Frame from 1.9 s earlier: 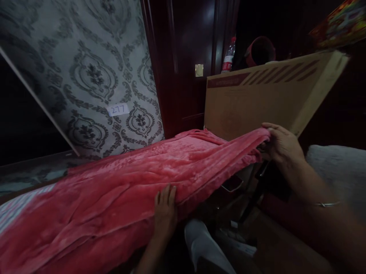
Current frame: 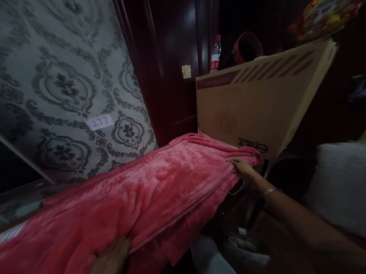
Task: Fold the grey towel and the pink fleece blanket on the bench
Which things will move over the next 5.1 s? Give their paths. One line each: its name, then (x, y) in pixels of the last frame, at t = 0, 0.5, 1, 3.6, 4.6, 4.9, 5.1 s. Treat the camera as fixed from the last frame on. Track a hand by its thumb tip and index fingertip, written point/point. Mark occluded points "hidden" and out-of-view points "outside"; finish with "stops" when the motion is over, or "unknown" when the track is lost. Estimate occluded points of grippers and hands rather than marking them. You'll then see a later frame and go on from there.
pink fleece blanket: (143, 199) (154, 195) (158, 191) (177, 181) (175, 183) (172, 180) (173, 180)
right hand: (228, 161)/(228, 163) (234, 163)/(232, 161) (216, 161)/(213, 153) unknown

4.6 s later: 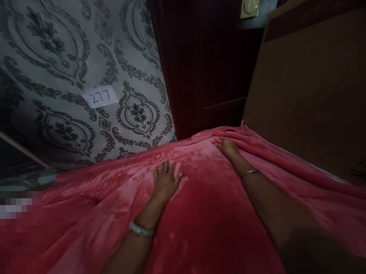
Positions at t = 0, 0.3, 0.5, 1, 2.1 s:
left hand: (181, 173)/(174, 163) (177, 171)/(170, 159) (180, 173)/(171, 163) (166, 171)/(155, 164) (185, 180)/(176, 164)
right hand: (215, 144)/(218, 141) (212, 141)/(214, 135) (203, 151)/(203, 144) stops

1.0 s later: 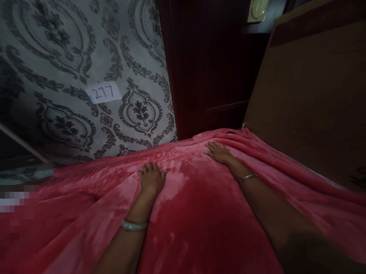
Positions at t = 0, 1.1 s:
left hand: (166, 170)/(156, 163) (186, 180)/(177, 164)

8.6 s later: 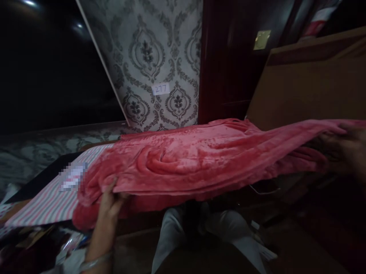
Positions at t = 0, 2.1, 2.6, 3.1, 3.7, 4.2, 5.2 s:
pink fleece blanket: (192, 161) hidden (182, 161) (182, 159) (184, 157) (190, 154) (199, 151)

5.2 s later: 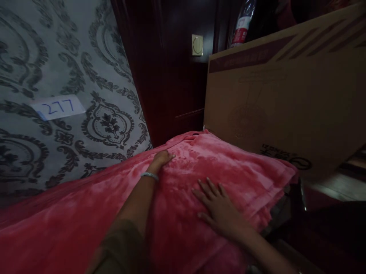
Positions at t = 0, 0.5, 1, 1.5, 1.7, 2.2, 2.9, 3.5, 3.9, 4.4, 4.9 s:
pink fleece blanket: (160, 205) (169, 195) (173, 196) (150, 226) (143, 228) (144, 238) (141, 249) (141, 262) (142, 263) (138, 269) (142, 253)
left hand: (174, 154)/(168, 156) (180, 146)/(175, 149) unknown
right hand: (195, 213)/(190, 189) (197, 214)/(192, 190) (199, 217)/(193, 191) (193, 217)/(188, 195) (167, 262)/(157, 227) (166, 265)/(156, 231) (167, 261)/(158, 230) (170, 257)/(161, 229) (169, 257)/(161, 229) (167, 257)/(159, 229) (165, 257)/(158, 227)

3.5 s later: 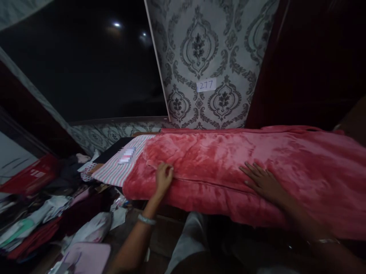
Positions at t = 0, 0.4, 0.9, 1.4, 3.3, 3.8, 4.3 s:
pink fleece blanket: (232, 167) (233, 167) (230, 168) (231, 166) (231, 157) (227, 158) (221, 159)
left hand: (172, 169)/(172, 168) (159, 164)/(162, 166) (168, 166)/(167, 166) (168, 168)/(166, 167) unknown
right hand: (244, 181)/(239, 169) (243, 180)/(239, 168) (243, 179)/(239, 167) (242, 177)/(240, 165) outside unknown

